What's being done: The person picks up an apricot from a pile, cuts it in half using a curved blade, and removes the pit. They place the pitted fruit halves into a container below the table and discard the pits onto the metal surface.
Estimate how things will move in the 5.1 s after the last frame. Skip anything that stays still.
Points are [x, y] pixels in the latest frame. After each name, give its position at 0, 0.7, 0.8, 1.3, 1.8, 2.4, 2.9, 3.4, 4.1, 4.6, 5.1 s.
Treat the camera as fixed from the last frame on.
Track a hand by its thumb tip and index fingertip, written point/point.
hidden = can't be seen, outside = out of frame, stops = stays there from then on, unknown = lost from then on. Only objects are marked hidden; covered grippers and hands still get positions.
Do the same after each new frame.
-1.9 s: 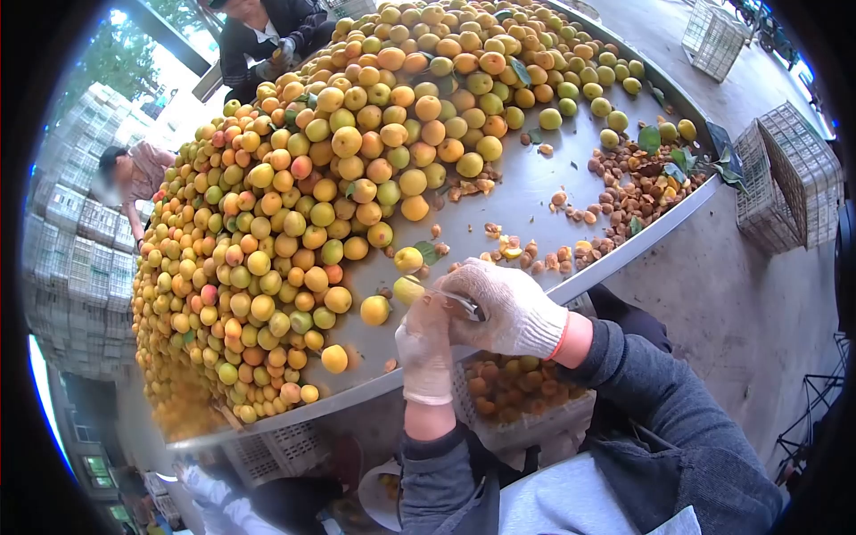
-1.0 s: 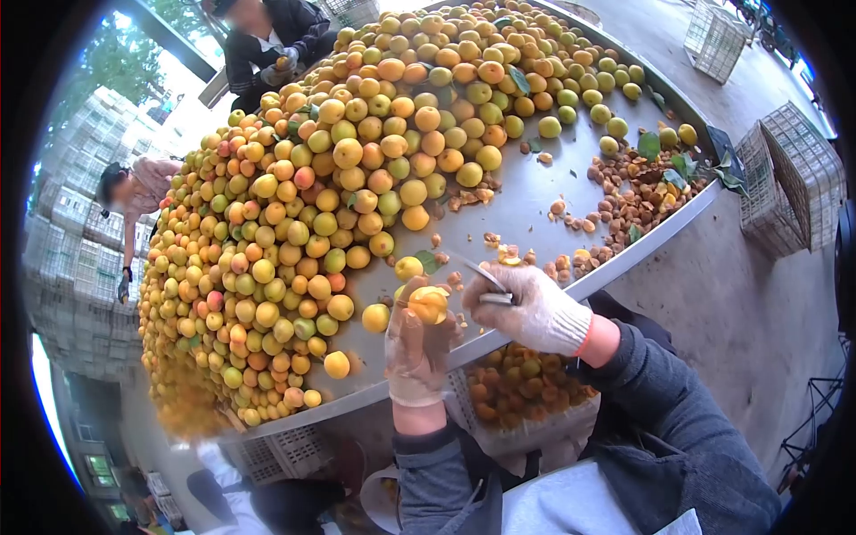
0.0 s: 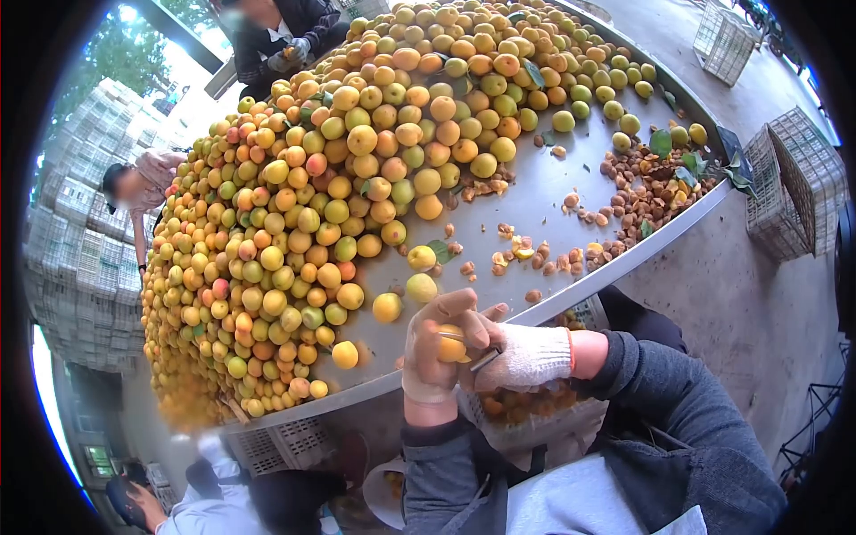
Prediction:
curved metal knife: [481, 358] [482, 360] [485, 353] [474, 341] [470, 345] [459, 330] [480, 283] [472, 316] [474, 313] [453, 305] [477, 269]
yellow-orange apricot: [449, 344] [456, 349] [458, 343] [448, 336] [448, 340] [435, 317] [457, 298] [429, 298] [451, 303] [451, 305] [476, 294]
left hand: [428, 328]/[470, 286] [449, 310]/[467, 278] [447, 301]/[460, 278] [410, 299]/[431, 286] [418, 300]/[443, 278] [371, 304]/[413, 270] [415, 295]/[436, 261] [425, 310]/[412, 271] [464, 307]/[426, 277] [466, 308]/[406, 270] [491, 308]/[446, 264]
right hand: [472, 385]/[451, 352] [469, 389]/[460, 380] [470, 378]/[456, 364] [470, 356]/[474, 350] [469, 366]/[449, 327] [471, 342]/[468, 332] [463, 312]/[464, 276] [473, 323]/[470, 315] [482, 319]/[474, 310] [468, 337]/[467, 338] [470, 303]/[468, 283]

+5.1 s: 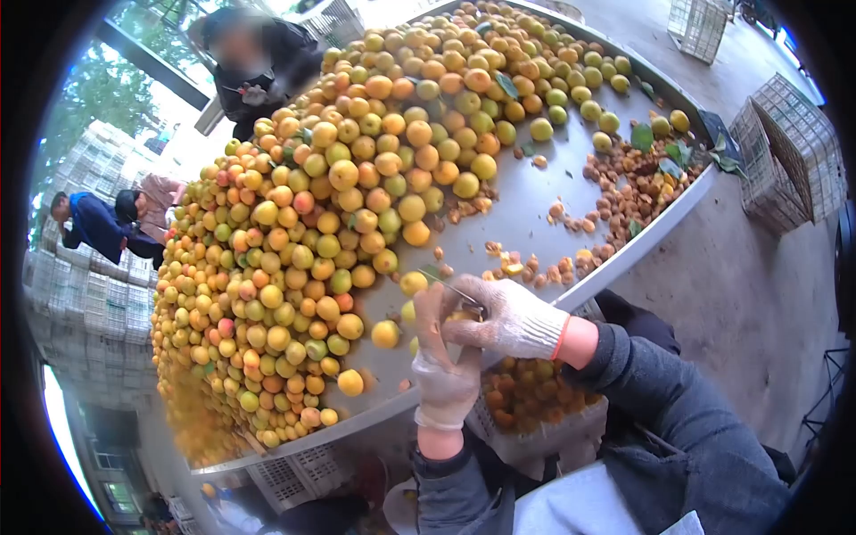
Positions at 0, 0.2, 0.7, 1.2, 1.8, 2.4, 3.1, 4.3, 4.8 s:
curved metal knife: [460, 294] [463, 275] [470, 313] [445, 318] [449, 343] [456, 321] [462, 271] [568, 204] [508, 253]
yellow-orange apricot: [461, 318] [456, 320] [441, 324] [427, 328] [442, 331] [457, 333] [447, 341] [485, 337] [490, 347]
left hand: [478, 330]/[429, 292] [462, 321]/[441, 301] [470, 319]/[449, 307] [461, 322]/[455, 321] [421, 333]/[456, 327] [434, 322]/[450, 313] [448, 345]/[439, 335] [451, 321]/[486, 304] [517, 337]/[488, 310]
right hand: [455, 328]/[453, 308] [449, 310]/[452, 304] [446, 321]/[454, 308] [440, 335]/[447, 311] [450, 359]/[447, 336] [458, 356]/[453, 312] [460, 298]/[439, 297] [506, 237]/[490, 218] [471, 294]/[451, 286]

